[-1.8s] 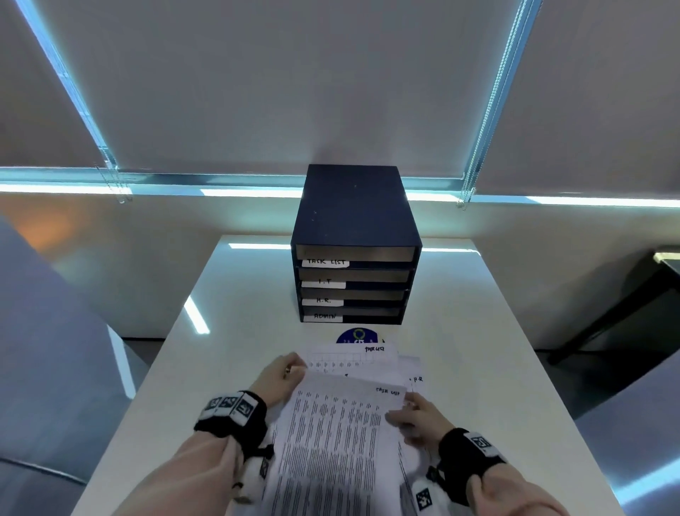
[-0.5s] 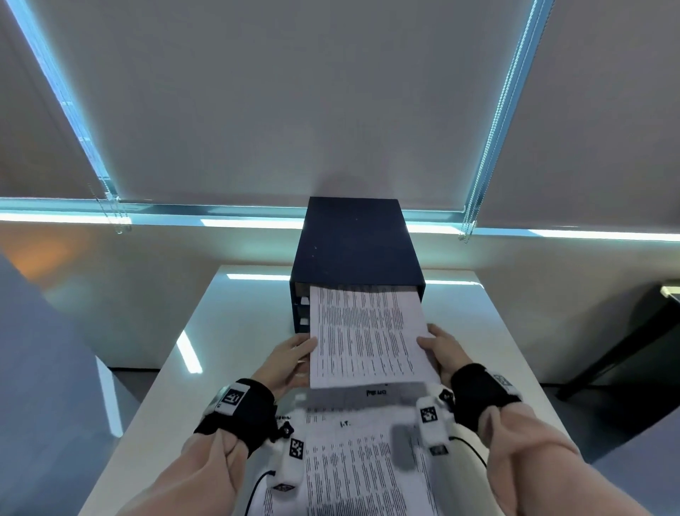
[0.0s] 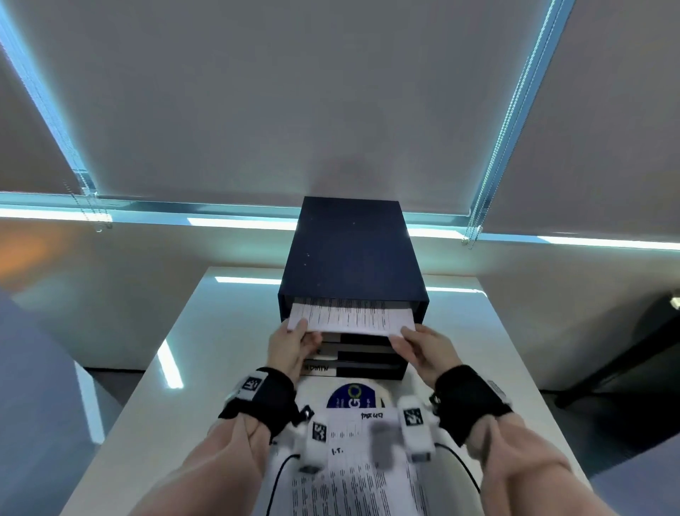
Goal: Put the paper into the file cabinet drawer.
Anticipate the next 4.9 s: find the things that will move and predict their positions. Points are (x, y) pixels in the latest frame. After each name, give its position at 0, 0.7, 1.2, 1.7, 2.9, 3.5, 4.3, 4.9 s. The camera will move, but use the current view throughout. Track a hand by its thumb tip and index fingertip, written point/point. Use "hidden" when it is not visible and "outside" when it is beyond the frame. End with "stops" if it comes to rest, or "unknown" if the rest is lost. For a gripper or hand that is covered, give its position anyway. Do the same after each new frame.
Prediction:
printed sheet marked I.T.: (345, 496) outside outside (342, 489) (359, 364) hidden hidden hidden
printed sheet marked Admin: hidden hidden hidden (346, 483) (346, 483) (346, 483) outside (352, 511)
left hand: (306, 323)/(312, 319) (291, 493)/(285, 461) (299, 481)/(295, 475) (281, 381)/(295, 386) (322, 376)/(328, 377) (314, 338)/(314, 326) (331, 450)/(327, 446) (278, 400)/(304, 404)
right hand: (402, 333)/(401, 331) (406, 507)/(400, 496) (400, 515)/(408, 484) (399, 495)/(389, 475) (406, 360)/(398, 348) (376, 334)/(371, 325) outside/(396, 508) (407, 511)/(402, 482)

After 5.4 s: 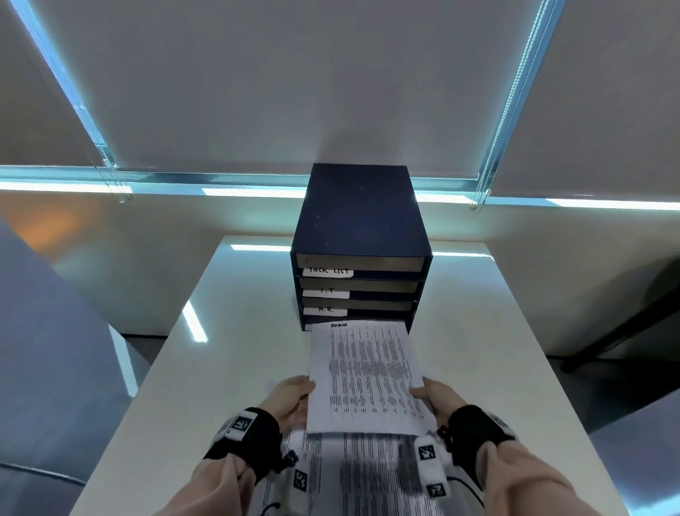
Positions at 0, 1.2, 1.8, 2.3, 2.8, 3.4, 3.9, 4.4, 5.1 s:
printed sheet marked H.R.: (377, 479) (377, 479) (370, 412) (356, 390) (367, 367) (358, 341) hidden hidden hidden
printed sheet marked Task List: (349, 454) (349, 454) (349, 454) (349, 454) (349, 454) (349, 454) (349, 454) (351, 440) (354, 405)
left hand: (314, 388)/(323, 391) (326, 384)/(322, 380) (325, 354)/(323, 343) (292, 341)/(302, 335) (309, 381)/(313, 374) (316, 342)/(316, 340) (332, 345)/(329, 337) (325, 365)/(320, 365) (291, 321)/(308, 320)
right hand: (409, 394)/(410, 382) (414, 361)/(406, 358) (418, 416)/(436, 405) (401, 444)/(406, 418) (420, 411)/(415, 397) (397, 349)/(404, 340) (394, 340)/(385, 331) (406, 430)/(411, 409) (405, 437)/(403, 413)

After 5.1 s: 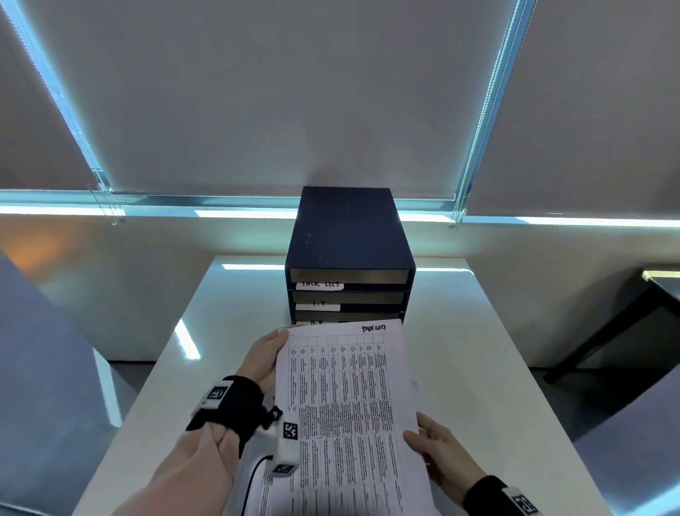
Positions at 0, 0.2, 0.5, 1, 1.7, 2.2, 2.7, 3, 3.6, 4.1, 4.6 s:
printed sheet marked Task List: (346, 419) (357, 386) (352, 317) (348, 297) hidden hidden hidden hidden hidden hidden hidden
printed sheet marked I.T.: hidden (358, 444) (358, 444) (358, 444) (356, 470) (353, 406) (348, 397) (357, 368) (350, 327) hidden hidden
printed sheet marked Admin: hidden hidden hidden hidden (308, 505) (308, 505) (308, 505) (308, 505) (308, 505) (308, 505) (320, 486)
left hand: (287, 332)/(303, 331) (301, 325)/(310, 329) (318, 339)/(324, 335) (314, 291)/(317, 289) (320, 424)/(307, 414) (311, 346)/(315, 335) (295, 341)/(291, 336) (306, 339)/(312, 337) (313, 328)/(309, 322) (317, 313)/(320, 309) (275, 406)/(276, 393)
right hand: (398, 439)/(395, 419) (411, 396)/(399, 385) (404, 321)/(394, 314) (390, 297)/(388, 292) (401, 460)/(398, 453) (396, 407)/(402, 403) (399, 420)/(389, 403) (407, 389)/(399, 378) (390, 340)/(392, 333) (368, 316)/(360, 310) (386, 439)/(380, 433)

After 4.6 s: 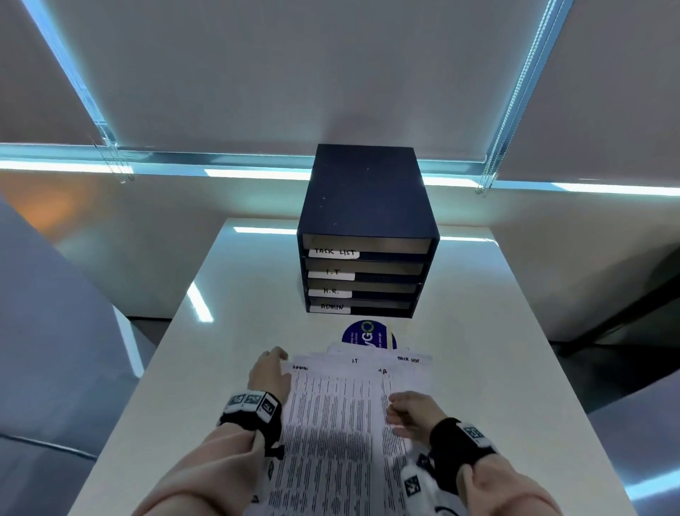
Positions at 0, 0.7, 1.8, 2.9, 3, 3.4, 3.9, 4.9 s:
printed sheet marked Admin: (329, 443) (362, 377) (359, 352) hidden hidden hidden hidden hidden
printed sheet marked H.R.: (389, 452) (389, 452) (389, 452) (389, 452) (389, 452) (355, 442) (356, 376) (362, 346)
left hand: (286, 373)/(287, 360) (299, 303)/(315, 305) (326, 356)/(328, 349) (329, 354)/(324, 355) (329, 382)/(321, 365) (316, 386)/(315, 378) (302, 306)/(314, 305) (321, 332)/(327, 333)
right hand: (397, 410)/(392, 404) (406, 401)/(397, 388) (402, 335)/(408, 322) (402, 359)/(396, 363) (407, 396)/(406, 394) (410, 420)/(409, 405) (396, 399)/(394, 387) (408, 347)/(403, 336)

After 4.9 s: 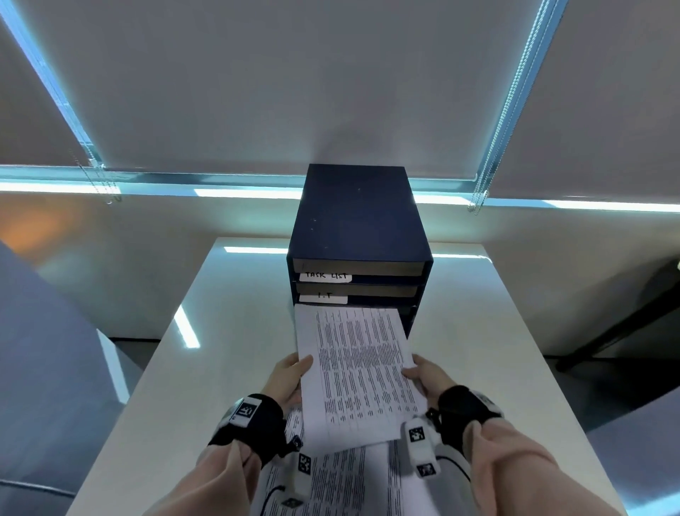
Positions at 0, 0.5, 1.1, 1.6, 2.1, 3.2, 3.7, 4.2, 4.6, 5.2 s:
printed sheet marked H.R.: (357, 368) (356, 334) hidden hidden hidden hidden hidden hidden hidden hidden
printed sheet marked Task List: (331, 484) (331, 484) (331, 484) (337, 471) (355, 441) (366, 310) (358, 264) hidden hidden hidden
printed sheet marked I.T.: (349, 391) (349, 391) (349, 391) (349, 391) (349, 391) (349, 391) (349, 391) (349, 391) (352, 465) (345, 462)
left hand: (312, 360)/(319, 360) (311, 339)/(319, 332) (318, 327)/(320, 319) (296, 397)/(302, 383) (294, 338)/(309, 335) (322, 333)/(332, 327) (323, 279)/(326, 276) (313, 374)/(311, 361) (313, 395)/(317, 391) (326, 386)/(319, 392)
right hand: (403, 373)/(398, 361) (395, 345)/(394, 337) (384, 326)/(377, 317) (404, 444)/(403, 435) (388, 457)/(392, 435) (414, 306)/(406, 296) (398, 282)/(395, 275) (403, 381)/(399, 383) (418, 451)/(421, 429) (411, 456)/(414, 434)

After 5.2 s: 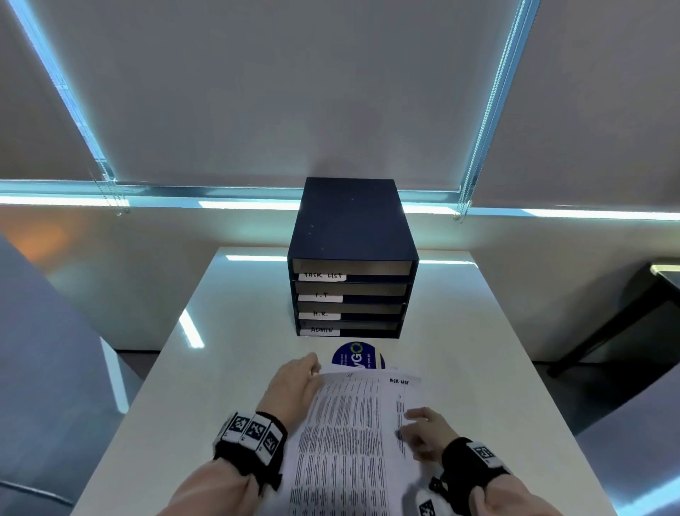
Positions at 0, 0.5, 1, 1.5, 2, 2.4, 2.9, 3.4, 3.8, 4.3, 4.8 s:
printed sheet marked I.T.: (342, 447) (352, 404) (358, 381) (353, 321) hidden hidden hidden hidden hidden hidden hidden
printed sheet marked Admin: hidden hidden (345, 414) (345, 414) (345, 414) (344, 433) (351, 414) (347, 417) (355, 374) (356, 379) (349, 337)
left hand: (323, 373)/(318, 378) (294, 321)/(309, 319) (304, 320)/(303, 321) (312, 336)/(318, 331) (321, 290)/(324, 286) (304, 391)/(304, 378) (304, 338)/(302, 338) (294, 339)/(309, 346) (307, 362)/(310, 364) (307, 388)/(316, 387) (318, 357)/(322, 361)
right hand: (404, 440)/(406, 423) (395, 428)/(384, 412) (402, 395)/(393, 381) (390, 309)/(388, 299) (382, 292)/(382, 285) (386, 404)/(383, 402) (384, 432)/(387, 419) (398, 437)/(394, 420) (399, 389)/(407, 381) (401, 399)/(395, 391) (390, 339)/(393, 332)

